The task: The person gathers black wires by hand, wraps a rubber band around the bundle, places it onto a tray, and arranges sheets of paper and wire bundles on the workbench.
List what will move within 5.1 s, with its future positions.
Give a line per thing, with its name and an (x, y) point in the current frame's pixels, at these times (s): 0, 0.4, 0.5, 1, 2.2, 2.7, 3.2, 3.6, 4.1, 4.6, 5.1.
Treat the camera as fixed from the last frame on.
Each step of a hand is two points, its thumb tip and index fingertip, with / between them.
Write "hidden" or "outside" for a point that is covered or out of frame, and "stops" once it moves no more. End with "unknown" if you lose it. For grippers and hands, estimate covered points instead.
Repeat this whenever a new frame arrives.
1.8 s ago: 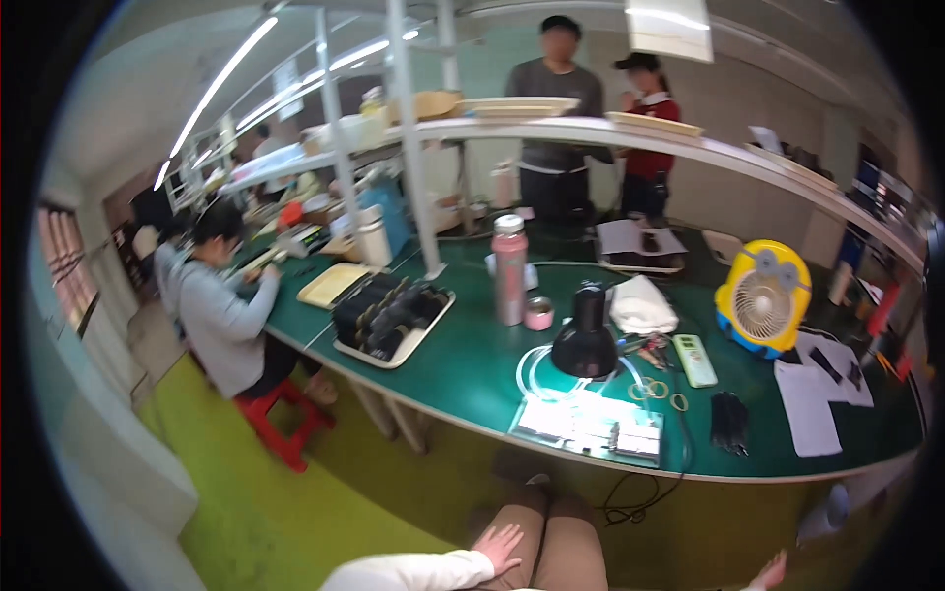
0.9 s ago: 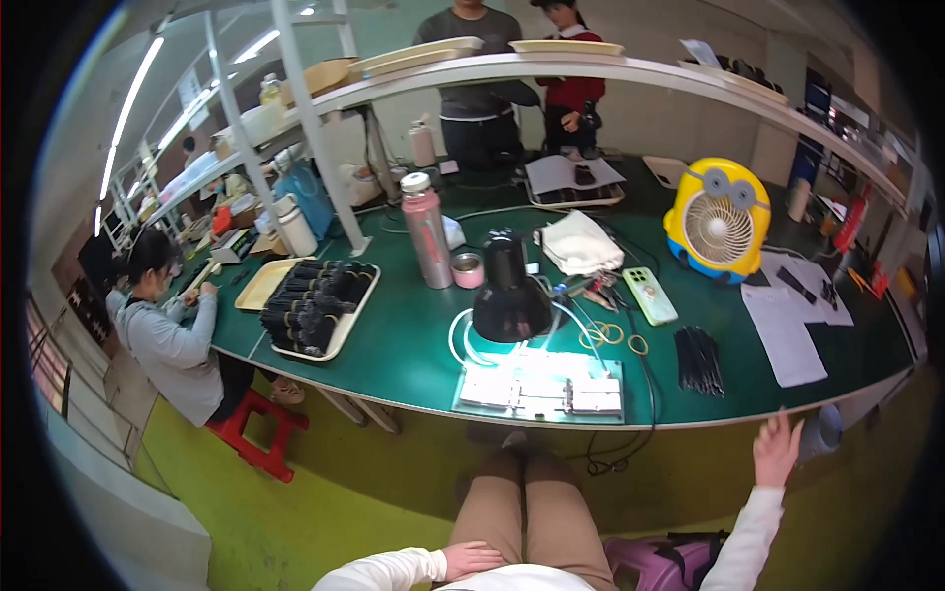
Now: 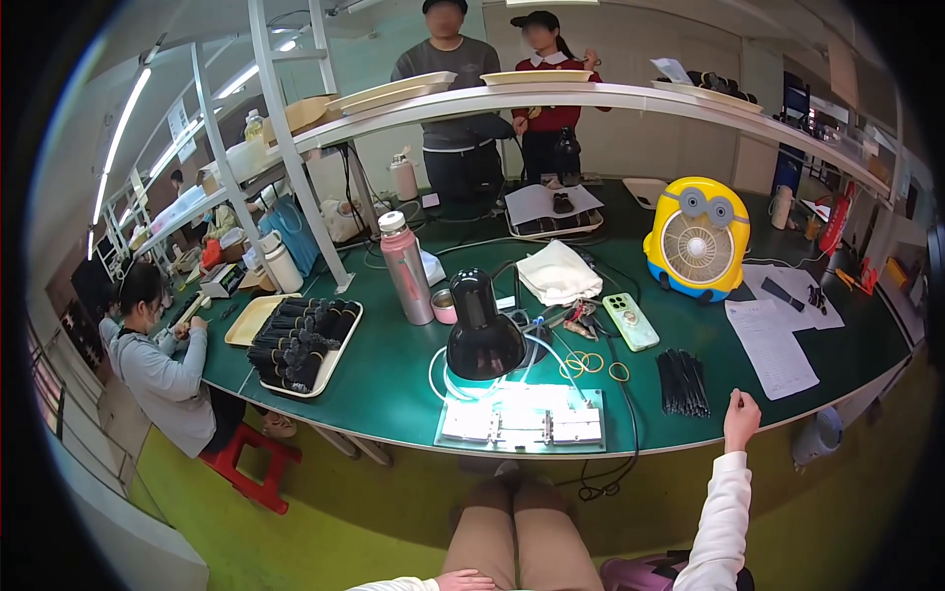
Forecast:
bunch of black wires: (682, 383) (682, 383) (682, 383) (682, 383) (688, 432) (341, 422) (359, 377) (362, 375) (361, 395) (364, 387) (352, 426)
left hand: outside outside outside (490, 575)/(503, 574) (632, 472)/(646, 444) (389, 440)/(383, 438) (390, 399)/(390, 382) (391, 390)/(387, 369) (388, 387)/(387, 377) (401, 397)/(397, 379) (370, 428)/(365, 425)
right hand: (737, 390)/(737, 397) (738, 389)/(737, 397) (737, 391)/(736, 398) (708, 374)/(718, 388) (662, 459)/(662, 456) (388, 432)/(388, 433) (360, 400)/(356, 371) (363, 400)/(357, 365) (341, 376)/(344, 343) (354, 393)/(352, 368) (457, 448)/(458, 440)

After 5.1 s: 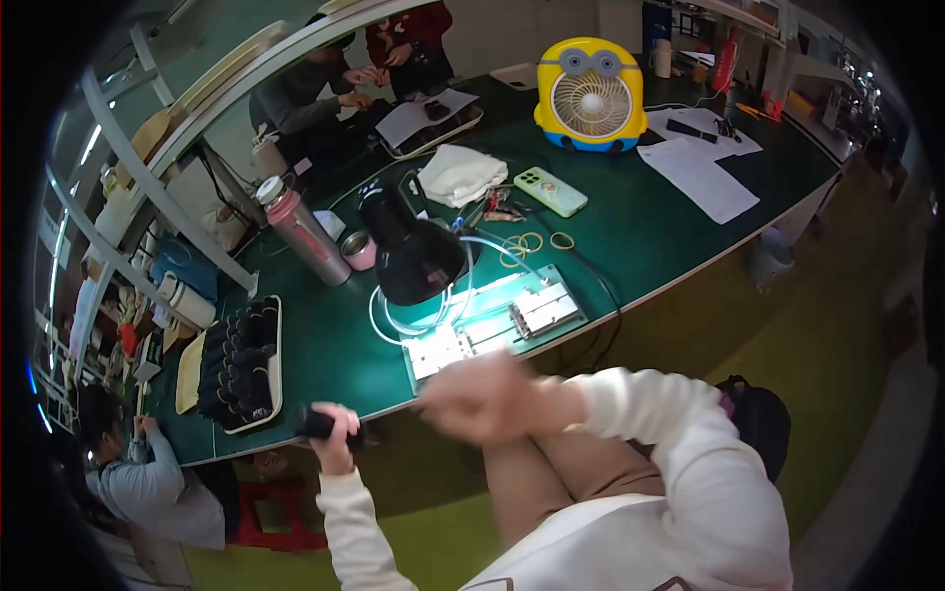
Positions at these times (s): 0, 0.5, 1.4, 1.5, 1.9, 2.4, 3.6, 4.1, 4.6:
bunch of black wires: (325, 426) (504, 438) (494, 458) (492, 477) (502, 454) (514, 501) (221, 455) (212, 331) (224, 330)
yellow rubber band: (563, 241) (558, 303) (537, 459) (546, 435) (519, 467) (555, 450) (225, 462) hidden hidden
left hand: (343, 418)/(337, 417) (537, 437)/(530, 419) (509, 469)/(501, 449) (519, 480)/(511, 454) (513, 464)/(498, 433) (544, 506)/(541, 476) (240, 473)/(222, 454) (201, 344)/(204, 323) (219, 339)/(219, 319)
right hand: (439, 390)/(435, 381) (572, 309)/(576, 308) (579, 416)/(579, 441) (587, 364)/(594, 399) (576, 503)/(541, 500) (589, 345)/(578, 400) (565, 457)/(561, 451) (569, 451)/(567, 450) (566, 447)/(565, 446)

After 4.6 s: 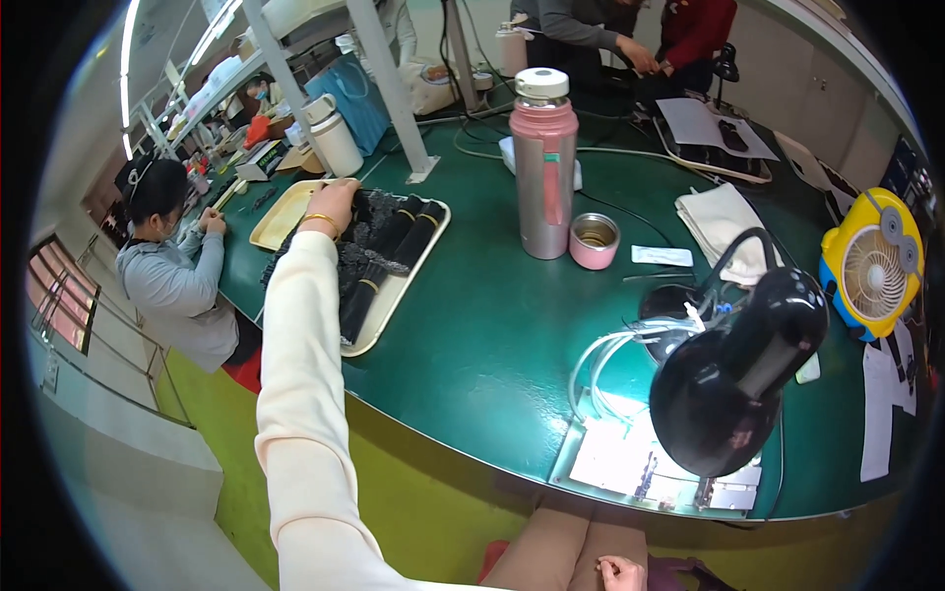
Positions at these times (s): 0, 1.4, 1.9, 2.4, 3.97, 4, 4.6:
printed paper sheet: (877, 417) (877, 417) (877, 417) (877, 417) (872, 411) (871, 409) (854, 432)
right hand: (607, 565)/(605, 560) (607, 587)/(605, 580) (609, 579)/(605, 574) (608, 576)/(603, 572) (868, 458)/(879, 457) (868, 459)/(880, 457) (869, 468)/(874, 459)

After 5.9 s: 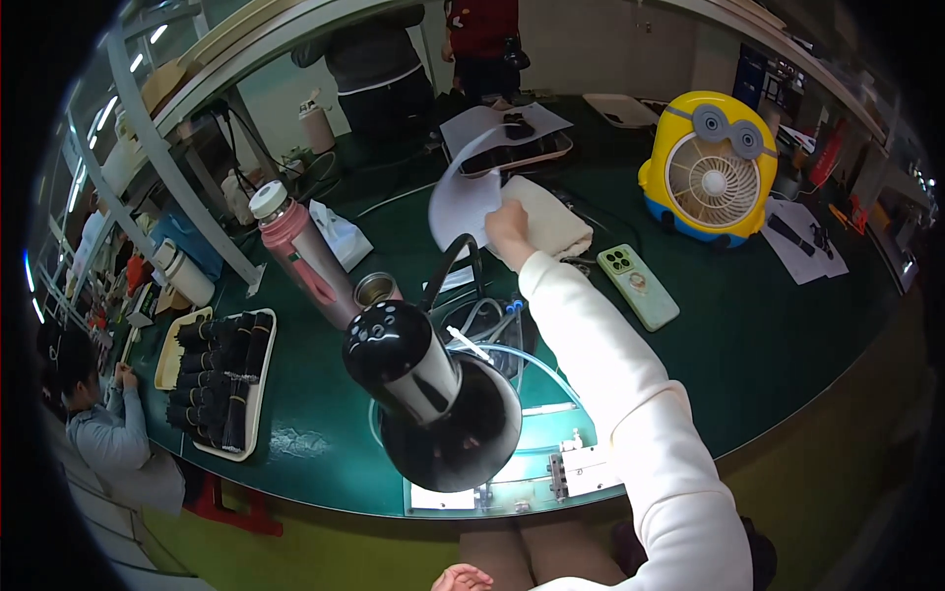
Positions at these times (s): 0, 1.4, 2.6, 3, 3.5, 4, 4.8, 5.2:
printed paper sheet: (464, 199) (435, 220) stops
light green phone: (638, 285) (463, 241) (480, 242) stops
printed paper sheet: (793, 244) (793, 244) (788, 234) (792, 255) (794, 310) (784, 307) (771, 319) (768, 325)
banded black wire bundle: (790, 233) (790, 233) (790, 233) (796, 253) (798, 305) (788, 306) (779, 318) (779, 324)
left hand: (453, 572)/(474, 572) (508, 586)/(518, 583) (711, 462)/(719, 427) (705, 457)/(716, 424) (694, 450)/(710, 416) (688, 438)/(705, 407) (699, 436)/(709, 411) (706, 435)/(710, 418)
right hand: (494, 213)/(501, 211) (473, 262)/(470, 236) (794, 275)/(794, 274) (792, 291)/(791, 290) (789, 353)/(787, 344) (771, 356)/(764, 350) (755, 373)/(748, 366) (754, 387)/(747, 381)

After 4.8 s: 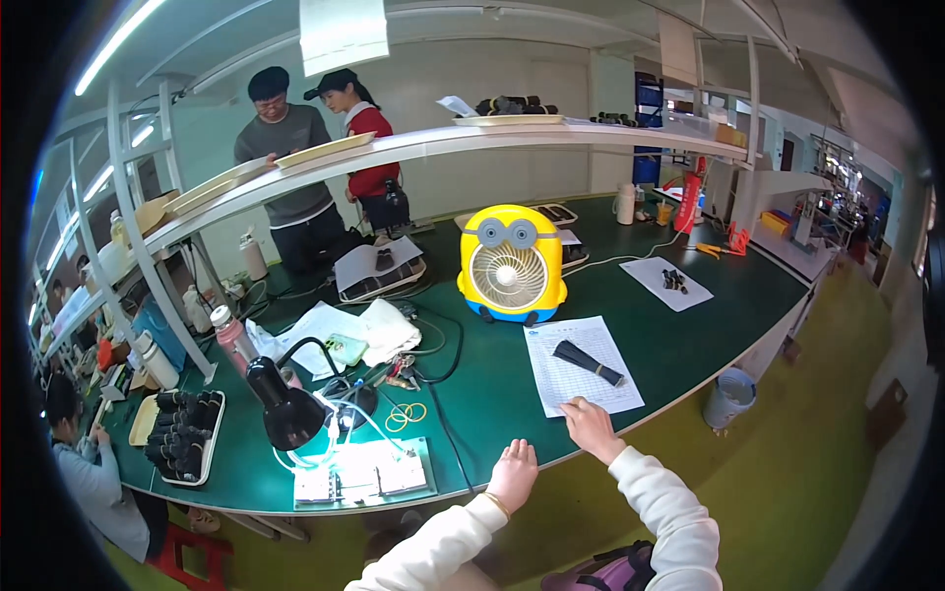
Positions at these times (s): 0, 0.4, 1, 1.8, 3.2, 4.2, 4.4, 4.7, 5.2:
printed paper sheet: (666, 282) (666, 282) (666, 282) (665, 284) (644, 349) (646, 353) (648, 347) stops
cluster of short black wire bundles: (675, 281) (675, 281) (675, 281) (676, 282) (658, 347) (659, 351) (665, 345) stops
right hand: (571, 413)/(564, 409) (567, 423)/(559, 420) (665, 336)/(679, 329) (685, 310)/(685, 311) (659, 395)/(659, 395) (682, 374)/(688, 360) (690, 368)/(692, 355) (645, 364)/(652, 345) (628, 396)/(647, 359)

